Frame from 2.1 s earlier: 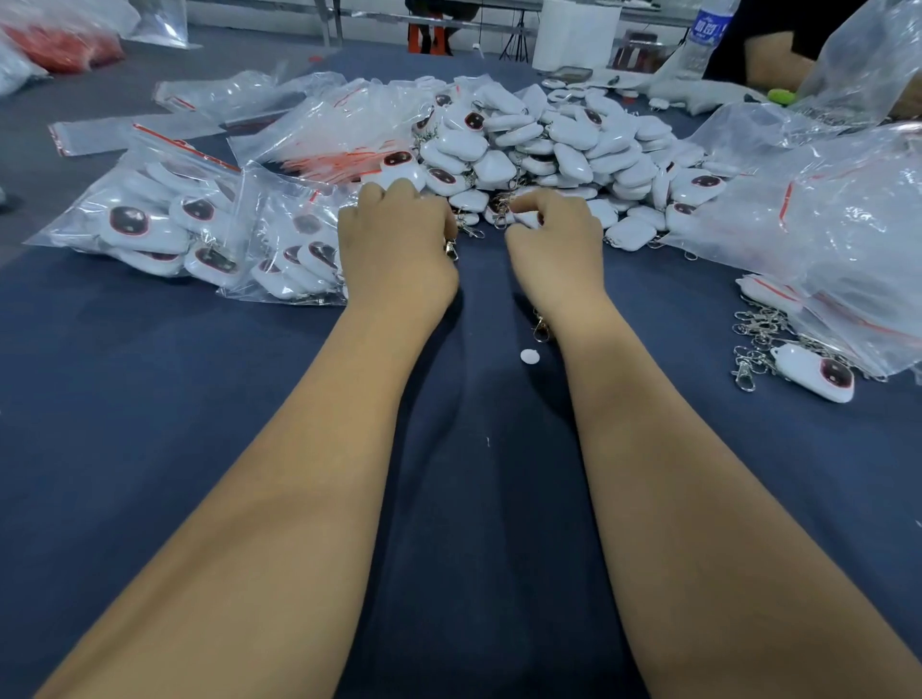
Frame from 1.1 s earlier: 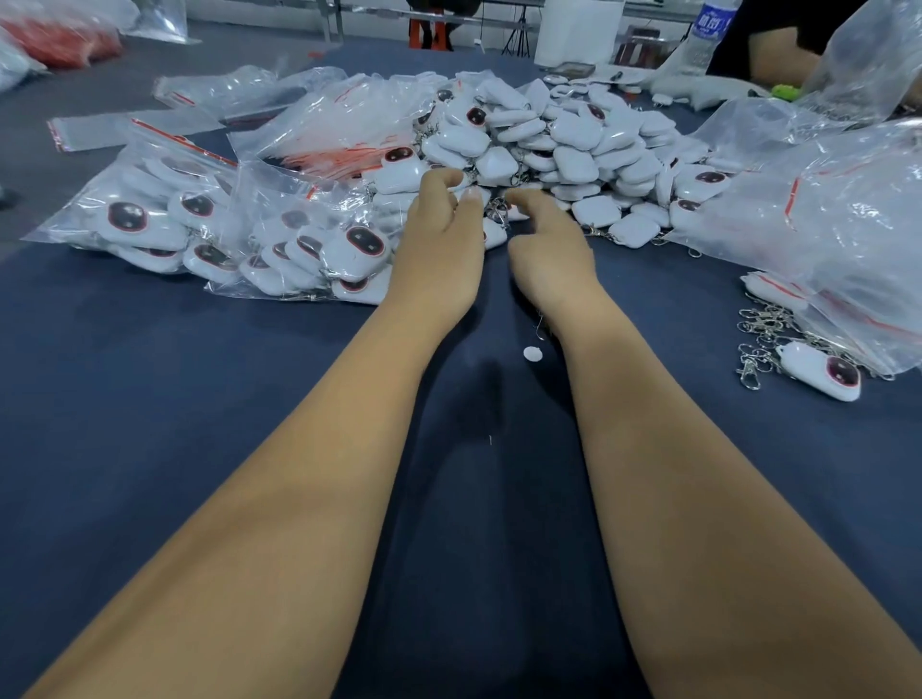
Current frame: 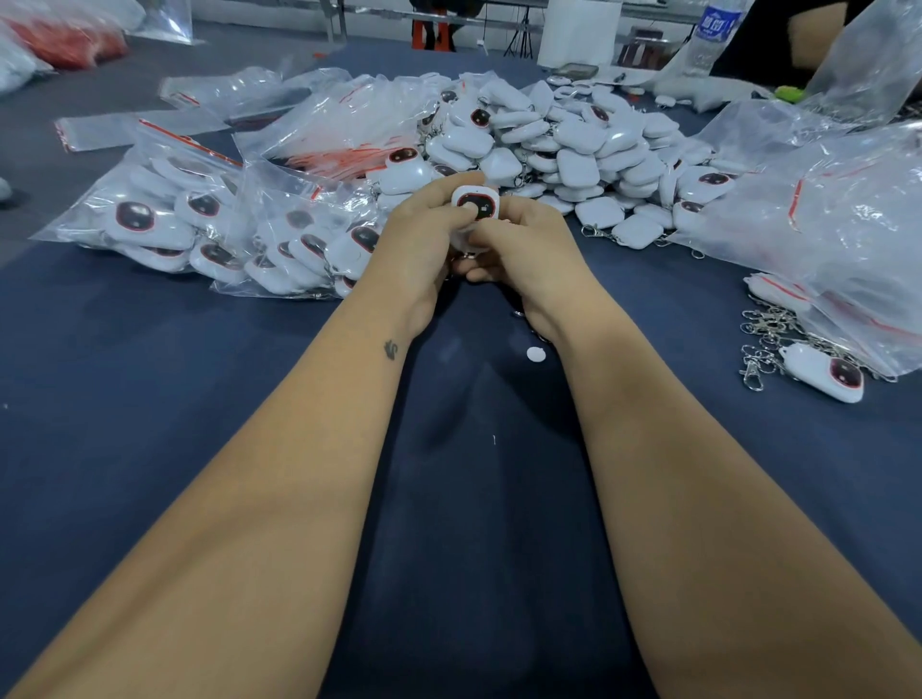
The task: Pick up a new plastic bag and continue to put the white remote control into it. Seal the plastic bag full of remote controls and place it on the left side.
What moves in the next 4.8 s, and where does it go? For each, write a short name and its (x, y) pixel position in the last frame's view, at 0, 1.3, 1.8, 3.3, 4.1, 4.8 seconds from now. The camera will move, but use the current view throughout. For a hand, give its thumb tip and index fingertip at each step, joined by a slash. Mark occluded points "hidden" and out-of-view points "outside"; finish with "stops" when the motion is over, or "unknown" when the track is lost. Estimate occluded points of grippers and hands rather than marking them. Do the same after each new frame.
clear zip bag full of white remotes: (305, 242) (305, 242) (305, 242) (415, 237) (457, 280) (453, 280)
white keychain remote control: (475, 212) (479, 221) (494, 211) hidden hidden hidden
left hand: (463, 217)/(483, 183) (475, 219)/(497, 191) (483, 208)/(502, 175) (346, 167)/(377, 174) (407, 157)/(456, 191) (408, 175)/(410, 181)
right hand: (469, 240)/(455, 224) (477, 216)/(468, 219) (496, 209)/(483, 215) (474, 197)/(451, 201) (498, 186)/(490, 191) (512, 193)/(510, 209)

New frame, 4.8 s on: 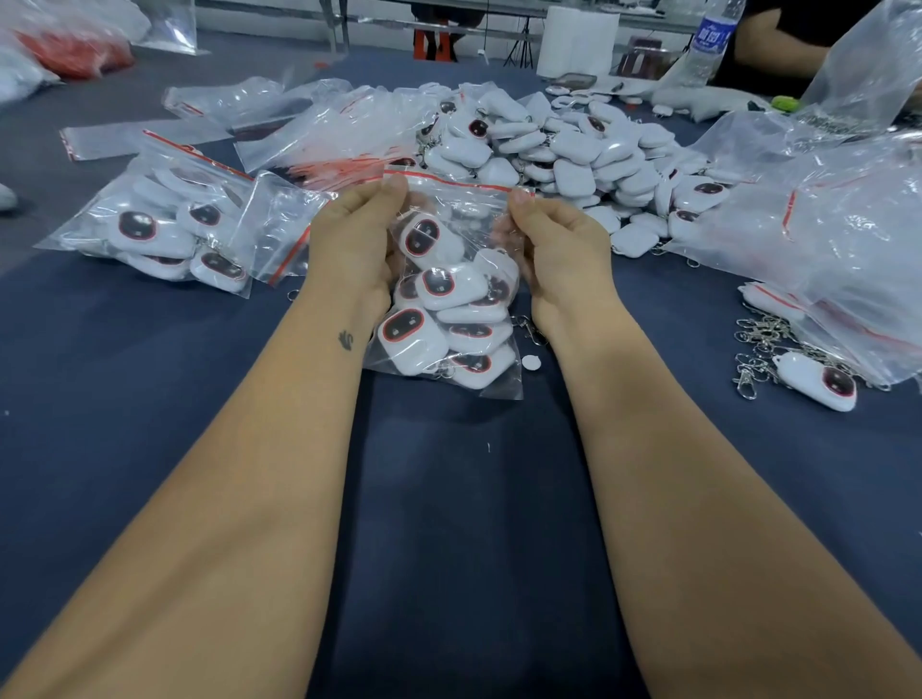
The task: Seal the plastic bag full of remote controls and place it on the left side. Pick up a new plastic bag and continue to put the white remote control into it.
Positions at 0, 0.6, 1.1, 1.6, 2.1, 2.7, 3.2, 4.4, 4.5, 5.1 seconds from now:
clear zip bag full of white remotes: (449, 288) (450, 290) (452, 290) (454, 292) (454, 294) (458, 299) (456, 295) (294, 240) (214, 222) (106, 279)
clear zip bag with red strip: (285, 228) (285, 228) (285, 228) (285, 228) (285, 228) (285, 228) (285, 228) hidden hidden (351, 181)
left hand: (405, 185)/(407, 191) (411, 194)/(414, 199) (424, 198)/(432, 210) (447, 199)/(451, 213) (458, 215)/(462, 226) (467, 219)/(469, 224) (439, 203)/(445, 218) (265, 164)/(268, 188) (192, 140)/(195, 160) (335, 170)/(347, 103)
right hand: (508, 203)/(506, 218) (515, 208)/(511, 217) (492, 212)/(493, 212) (474, 214)/(483, 218) (472, 218)/(475, 220) (462, 220)/(467, 212) (479, 218)/(480, 220) (340, 171)/(347, 207) (273, 151)/(280, 182) (393, 240)/(372, 254)

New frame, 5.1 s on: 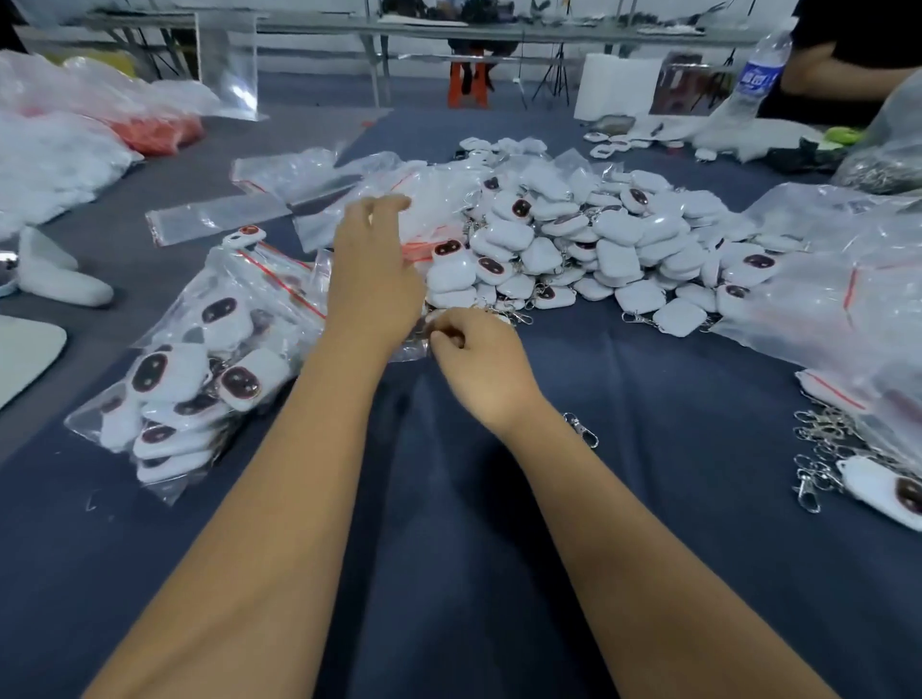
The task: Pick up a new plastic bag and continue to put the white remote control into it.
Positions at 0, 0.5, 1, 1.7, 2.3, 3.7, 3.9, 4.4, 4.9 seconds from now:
clear zip bag with red strip: (412, 329) (415, 321) (451, 332) (473, 295) (468, 306) (437, 293) (431, 296) (422, 301) (422, 298)
white keychain remote control: hidden (530, 345) (530, 345) (528, 348) (527, 350) (522, 337) (505, 345) stops
left hand: (389, 270)/(399, 207) (401, 269)/(413, 248) (403, 265)/(437, 248) (510, 345)/(519, 318) (433, 295)/(445, 292) (475, 340)/(482, 311) (478, 334)/(496, 335) (492, 336)/(494, 341) (496, 326)/(496, 338)
right hand: (441, 334)/(422, 346) (538, 309)/(522, 326) (451, 348)/(449, 324) (517, 333)/(510, 322) (531, 320)/(541, 324) (514, 300)/(516, 286) (498, 319)/(492, 297) (505, 342)/(502, 309) (504, 341)/(497, 311)

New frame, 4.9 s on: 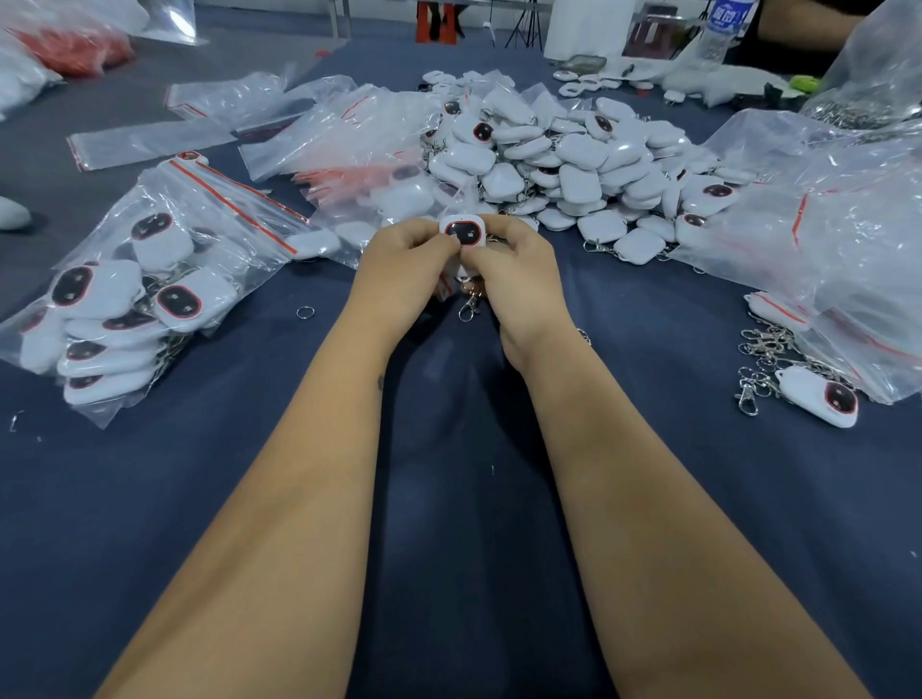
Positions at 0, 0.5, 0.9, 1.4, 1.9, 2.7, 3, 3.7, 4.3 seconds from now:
clear zip bag with red strip: (377, 213) (377, 215) (381, 212) (374, 215) (361, 237) (343, 277) (341, 277) (372, 232) (374, 273)
white keychain remote control: (462, 242) (464, 247) (468, 250) (466, 246) (497, 197) (458, 245) hidden hidden (386, 290)
left hand: (455, 246)/(457, 262) (460, 244)/(471, 244) (456, 246)/(468, 247) (455, 242)/(473, 240) (437, 250)/(439, 231) (445, 206)/(443, 215) (418, 208)/(423, 214) (342, 189)/(344, 192) (465, 278)/(496, 283)
right hand: (464, 263)/(457, 233) (467, 245)/(457, 236) (466, 244)/(460, 238) (469, 248)/(457, 236) (495, 210)/(502, 187) (453, 250)/(436, 229) (498, 234)/(466, 207) (520, 220)/(538, 159) (555, 206)/(568, 133)

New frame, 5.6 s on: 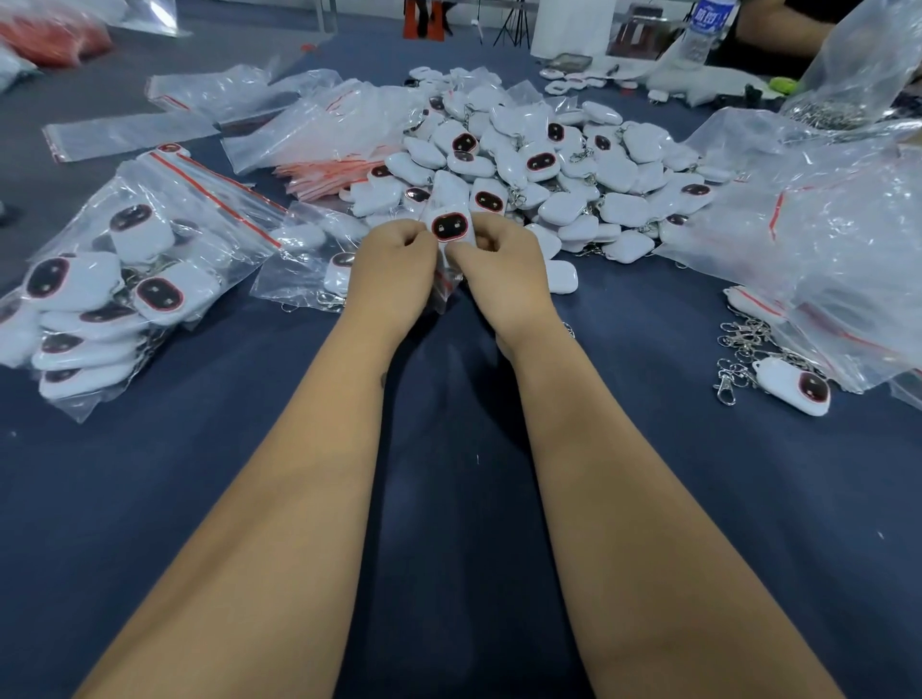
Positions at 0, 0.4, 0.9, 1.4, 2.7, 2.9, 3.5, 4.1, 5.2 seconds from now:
white keychain remote control: (340, 274) (341, 273) (331, 277) (333, 275) (336, 272) (337, 273) (333, 275) (320, 280) (310, 279)
white keychain remote control: (451, 233) (463, 232) (469, 222) (455, 239) (457, 240) (457, 239) (466, 204) (438, 249) hidden
white keychain remote control: hidden hidden hidden hidden hidden hidden hidden (501, 246) (468, 234)
left hand: (423, 246)/(436, 271) (443, 242)/(458, 261) (424, 254)/(437, 224) (429, 251)/(455, 239) (446, 235)/(445, 250) (445, 233)/(447, 251) (426, 243)/(414, 200) (415, 220)/(431, 188) (394, 230)/(389, 193)
right hand: (449, 242)/(443, 234) (456, 244)/(453, 236) (465, 242)/(468, 209) (453, 232)/(445, 226) (466, 249)/(441, 220) (459, 244)/(439, 227) (467, 219)/(473, 202) (428, 266)/(407, 267) (457, 247)/(451, 209)

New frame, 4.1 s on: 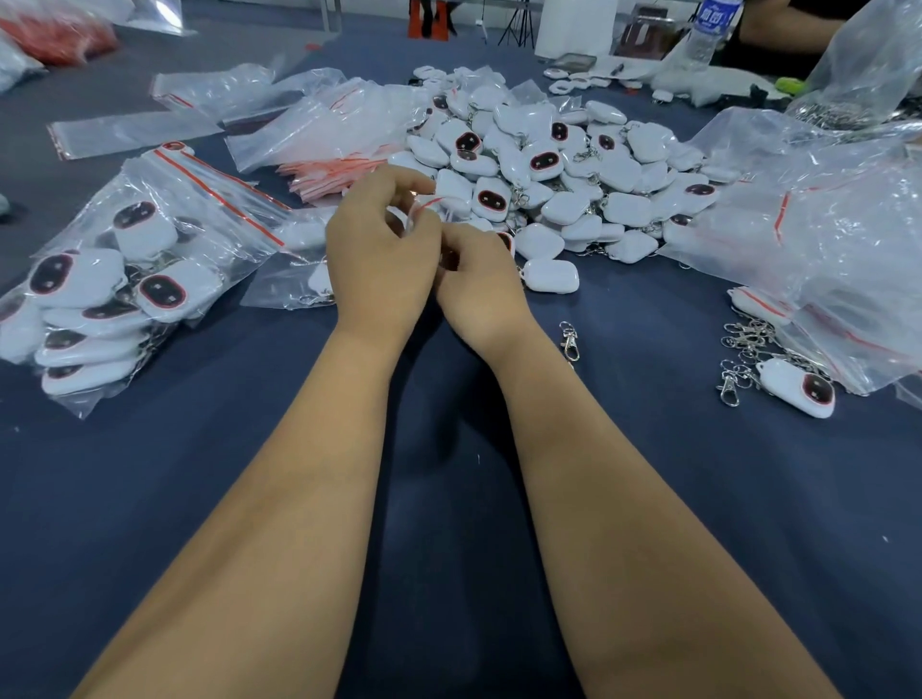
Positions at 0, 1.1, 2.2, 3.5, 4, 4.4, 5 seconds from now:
white keychain remote control: (504, 245) (471, 233) (451, 232) (459, 235) (461, 233) (458, 234) (485, 204)
left hand: (418, 219)/(434, 187) (398, 229)/(393, 191) (425, 245)/(460, 234) (449, 227)/(454, 245) (453, 216)/(462, 230) (444, 228)/(449, 249) (436, 235)/(442, 229)
right hand: (431, 265)/(410, 265) (460, 246)/(455, 208) (450, 250)/(432, 236) (457, 236)/(448, 219) (459, 240)/(451, 217) (455, 236)/(444, 222) (484, 211)/(505, 205)

